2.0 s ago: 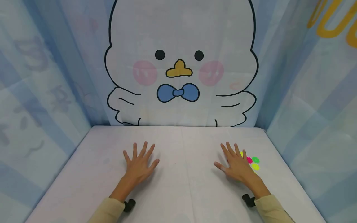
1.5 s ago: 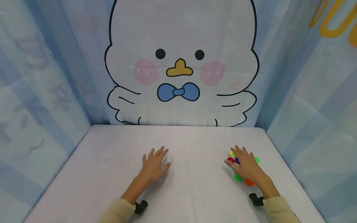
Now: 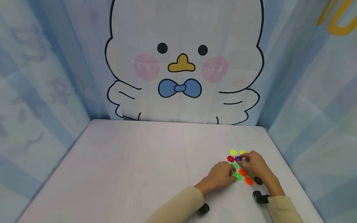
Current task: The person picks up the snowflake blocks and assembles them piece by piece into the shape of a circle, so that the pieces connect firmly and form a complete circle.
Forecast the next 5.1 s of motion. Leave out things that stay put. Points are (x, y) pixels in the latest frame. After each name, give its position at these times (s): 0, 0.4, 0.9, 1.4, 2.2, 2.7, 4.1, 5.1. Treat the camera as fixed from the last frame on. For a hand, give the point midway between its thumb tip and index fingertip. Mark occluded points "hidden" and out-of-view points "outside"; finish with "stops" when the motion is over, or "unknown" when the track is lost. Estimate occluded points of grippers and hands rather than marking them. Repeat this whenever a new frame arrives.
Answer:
green snowflake block: (238, 177) (238, 177) (226, 176) (194, 163) (182, 153) stops
purple snowflake block: (238, 159) (238, 159) (238, 160) (229, 158) (193, 156) (188, 151) (186, 153) (187, 153)
left hand: (236, 175) (239, 176) (226, 174) (194, 163) (182, 152) stops
right hand: (240, 160) (239, 161) (240, 161) (231, 158) (196, 155) (191, 150) (189, 153) (190, 153)

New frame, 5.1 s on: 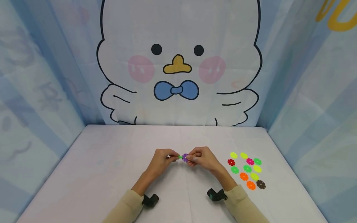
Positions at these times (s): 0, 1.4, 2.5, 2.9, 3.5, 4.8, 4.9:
red snowflake block: (231, 162) (231, 162) (231, 162) (230, 162) (229, 162) (203, 158) (200, 158)
right hand: (188, 158) (188, 158) (225, 157) (233, 161) (232, 162) (205, 157) (202, 157)

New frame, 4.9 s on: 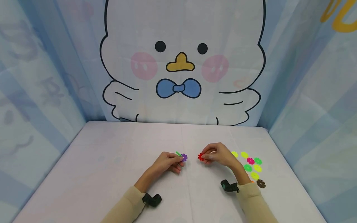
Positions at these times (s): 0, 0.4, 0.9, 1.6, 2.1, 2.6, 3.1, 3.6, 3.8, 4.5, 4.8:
red snowflake block: (201, 157) (194, 159) (190, 158) stops
right hand: (203, 155) (196, 158) (192, 158) (191, 158) (190, 159) (190, 160) (189, 160) (195, 155) (211, 150) (237, 154) (239, 155)

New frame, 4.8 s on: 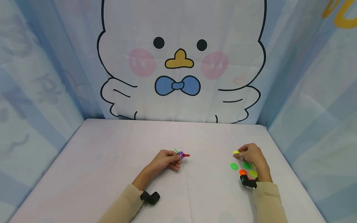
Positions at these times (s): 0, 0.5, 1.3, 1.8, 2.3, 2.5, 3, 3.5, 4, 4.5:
yellow snowflake block: (236, 152) (234, 151) (196, 155) (192, 157) (191, 158) (191, 158) (191, 158) (190, 158) (189, 159) (184, 159)
right hand: (238, 153) (234, 151) (198, 154) (193, 156) (193, 157) (193, 157) (193, 157) (192, 156) (192, 156) (187, 158)

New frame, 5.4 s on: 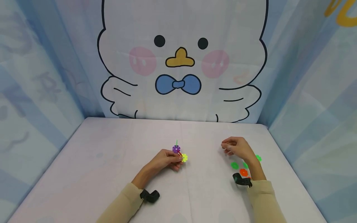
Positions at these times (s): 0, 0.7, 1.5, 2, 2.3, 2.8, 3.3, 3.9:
yellow snowflake block: (244, 152) (244, 152) (245, 151) (243, 150) (230, 149) (203, 152) (191, 158) (189, 157)
right hand: (222, 144) (248, 150) (246, 151) (245, 149) (231, 147) (205, 152) (194, 157) (192, 157)

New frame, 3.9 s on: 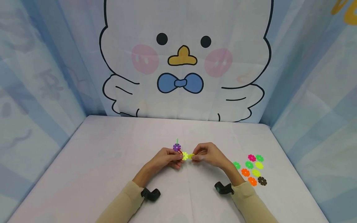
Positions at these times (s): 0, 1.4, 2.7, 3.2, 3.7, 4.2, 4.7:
green snowflake block: (237, 165) (237, 165) (237, 165) (236, 165) (235, 164) (226, 159) (204, 157)
right hand: (194, 157) (189, 157) (230, 162) (236, 166) (235, 165) (226, 159) (204, 155)

